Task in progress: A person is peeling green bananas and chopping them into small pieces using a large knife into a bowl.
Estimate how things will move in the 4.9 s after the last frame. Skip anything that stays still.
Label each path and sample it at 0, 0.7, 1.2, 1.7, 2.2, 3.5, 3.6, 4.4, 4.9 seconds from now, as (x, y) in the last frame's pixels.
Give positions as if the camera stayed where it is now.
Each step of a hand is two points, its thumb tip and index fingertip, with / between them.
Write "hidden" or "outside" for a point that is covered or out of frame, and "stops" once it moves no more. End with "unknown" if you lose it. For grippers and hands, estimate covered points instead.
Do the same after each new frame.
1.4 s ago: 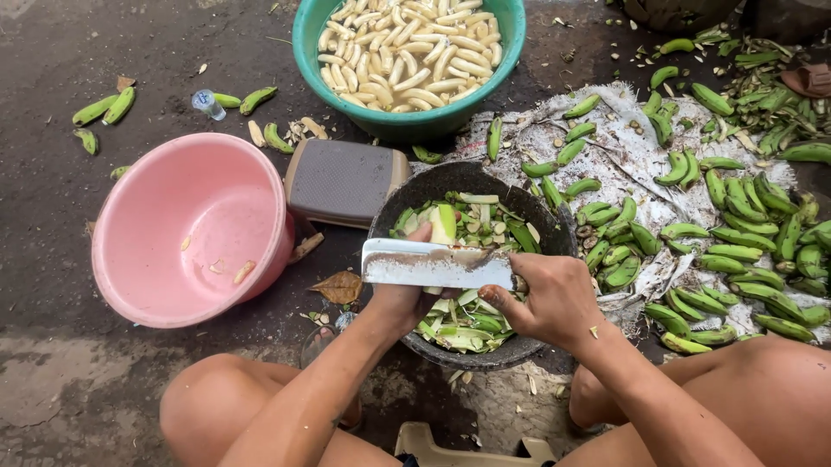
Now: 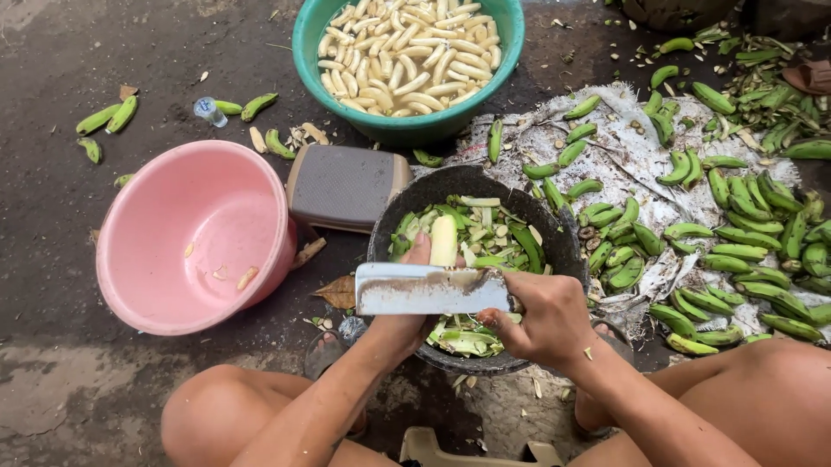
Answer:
large knife: (444, 291) (462, 252) (456, 268) (483, 221) (468, 236) (465, 255) (468, 256) (469, 257) (505, 238)
partly peeled banana: (441, 254) (455, 277) (456, 270) (434, 261) (443, 268) (381, 203) (381, 204) (402, 218) (420, 228)
left hand: (424, 238)/(461, 253) (439, 243)/(466, 267) (434, 245)/(466, 260) (413, 228)/(454, 230) (427, 235)/(465, 240) (365, 199)/(387, 189) (368, 201)/(388, 188) (395, 214)/(415, 204) (410, 216)/(423, 203)
right hand: (471, 316)/(514, 315) (497, 277)/(541, 304) (490, 295)/(520, 310) (520, 253)/(519, 319) (491, 269)/(526, 311) (509, 285)/(490, 302) (512, 284)/(494, 303) (509, 282)/(496, 318) (540, 275)/(497, 318)

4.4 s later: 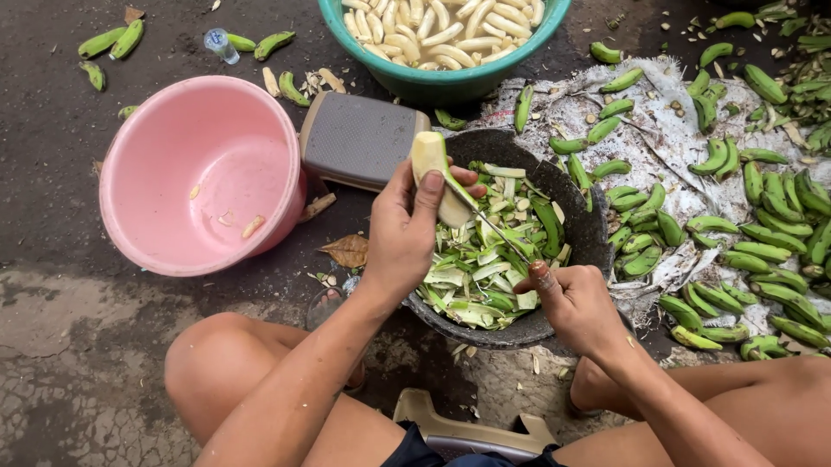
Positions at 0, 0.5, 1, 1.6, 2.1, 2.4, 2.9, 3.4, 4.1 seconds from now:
large knife: (496, 230) (539, 213) (599, 156) (582, 147) (506, 214) (518, 208) (477, 304) (451, 278) (604, 165)
partly peeled banana: (439, 179) (453, 193) (515, 254) (497, 241) (471, 241) (472, 233) (479, 257) (471, 246) (508, 100)
left hand: (433, 174)/(453, 165) (447, 178)/(458, 165) (522, 245)/(520, 224) (491, 219)/(508, 221) (469, 216)/(491, 216) (459, 199)/(493, 209) (469, 239)/(486, 252) (481, 237)/(489, 256) (448, 148)/(459, 157)
right hand: (537, 260)/(515, 296) (574, 256)/(518, 296) (534, 242)/(532, 227) (544, 227)/(545, 211) (534, 243)/(581, 275) (544, 247)/(567, 293) (512, 282)/(504, 272) (491, 284)/(501, 281) (575, 211)/(568, 226)

